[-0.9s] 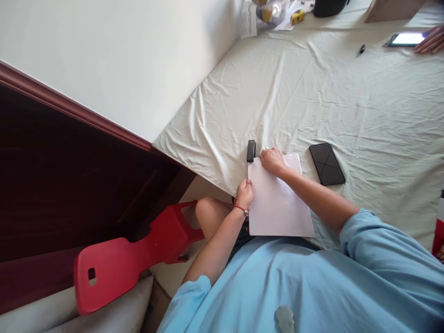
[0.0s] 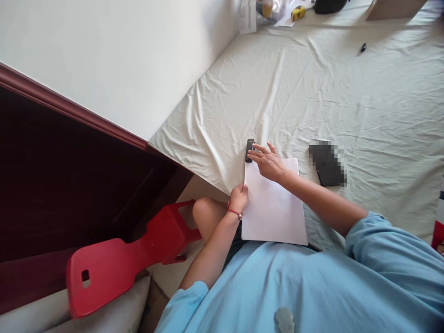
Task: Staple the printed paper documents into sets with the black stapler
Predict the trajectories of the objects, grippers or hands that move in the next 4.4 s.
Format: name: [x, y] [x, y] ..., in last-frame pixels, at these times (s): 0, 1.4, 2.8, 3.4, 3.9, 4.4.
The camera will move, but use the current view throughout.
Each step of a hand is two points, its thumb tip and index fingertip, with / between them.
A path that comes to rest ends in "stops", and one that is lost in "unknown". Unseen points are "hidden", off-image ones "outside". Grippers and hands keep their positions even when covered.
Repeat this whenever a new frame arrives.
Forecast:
stack of white printed papers: [273, 203] [274, 214] [290, 201] [285, 204] [280, 201] [283, 201]
left hand: [247, 185]/[248, 193] [256, 218]/[255, 218] [212, 218]/[211, 211] [265, 203]/[263, 204] [260, 211]/[258, 209] [257, 213]/[257, 216]
right hand: [260, 160]/[246, 157] [292, 191]/[293, 191] [302, 184]/[308, 191] [306, 181]/[304, 188] [299, 185]/[297, 186] unknown

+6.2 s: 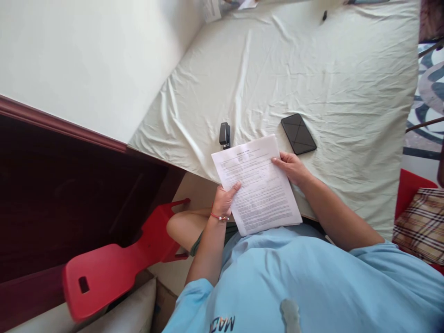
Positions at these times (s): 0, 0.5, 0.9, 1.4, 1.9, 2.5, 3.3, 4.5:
stack of white printed papers: [256, 185] [262, 187] [266, 190] [265, 186] [264, 187] [264, 189] [261, 187] [258, 188]
left hand: [242, 183]/[241, 178] [246, 179]/[247, 176] [246, 179]/[249, 176] [245, 185]/[251, 186] [243, 196]/[250, 196] [241, 196]/[249, 198] [245, 207]/[251, 212] [234, 205]/[240, 205]
right hand: [270, 160]/[266, 159] [269, 144]/[261, 130] [244, 152]/[245, 154] [244, 142]/[247, 148] [245, 143]/[245, 148] [242, 149]/[245, 153] [246, 146]/[248, 151] [247, 147]/[247, 151]

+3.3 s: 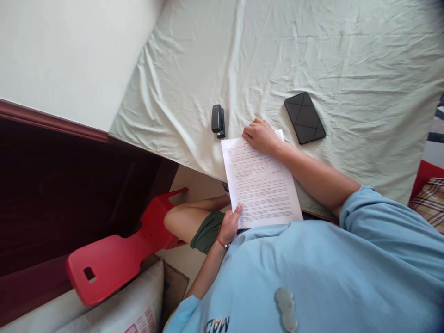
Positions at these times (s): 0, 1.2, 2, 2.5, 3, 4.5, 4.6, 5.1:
stack of white printed papers: [260, 181] [256, 183] [251, 184] stops
left hand: [243, 204]/[250, 207] [231, 202]/[238, 199] [225, 201]/[232, 198] [224, 199]/[231, 198] [225, 201]/[233, 199] [225, 202]/[235, 197] [226, 203]/[236, 197] [229, 204]/[241, 203]
right hand: [243, 135]/[245, 140] [244, 136]/[244, 140] [245, 136]/[242, 138] [231, 171]/[224, 171] [234, 151]/[225, 140] [230, 160]/[222, 147] stops

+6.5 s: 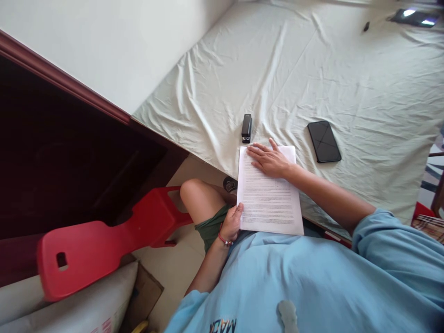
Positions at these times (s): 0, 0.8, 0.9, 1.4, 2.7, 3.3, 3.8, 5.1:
stack of white printed papers: [269, 191] [266, 190] [266, 190] [268, 182] [270, 176] stops
left hand: [243, 203]/[252, 205] [241, 205]/[250, 205] [241, 204]/[250, 205] [240, 193]/[249, 194] [245, 189]/[252, 192] [245, 192]/[251, 195] stops
right hand: [253, 162]/[245, 151] [259, 145]/[258, 148] [259, 145]/[261, 151] [258, 140]/[257, 143] [260, 135]/[251, 124] [307, 145]/[333, 130] [311, 142]/[331, 135] unknown

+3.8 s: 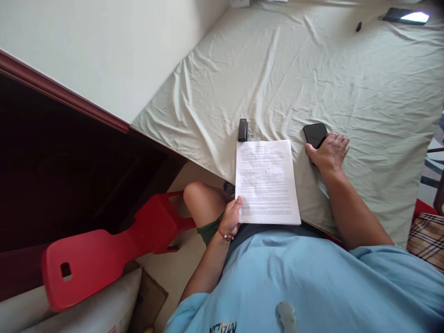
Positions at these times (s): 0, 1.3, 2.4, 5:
left hand: [243, 197]/[250, 199] [245, 197]/[250, 200] [249, 199]/[251, 201] [252, 201]/[253, 205]

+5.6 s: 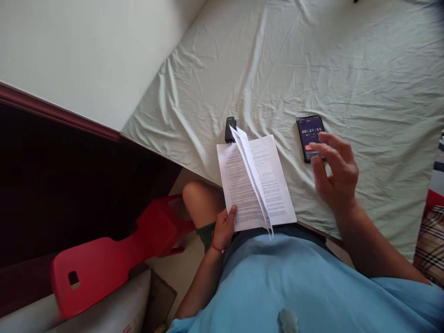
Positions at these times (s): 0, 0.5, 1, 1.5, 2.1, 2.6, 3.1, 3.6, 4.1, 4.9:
stack of white printed papers: [255, 184] [252, 187] [246, 180] [251, 176] [257, 170] [257, 171] [256, 171] [257, 170] [258, 175] [258, 175]
left hand: [236, 205]/[243, 204] [234, 210]/[241, 208] [229, 203]/[234, 202] [233, 201]/[243, 202] [216, 242]/[225, 231] [215, 246]/[222, 234] stops
right hand: [316, 159]/[308, 143] [268, 168]/[269, 165] [255, 145]/[261, 138] [262, 149]/[267, 154] [265, 149]/[271, 152] stops

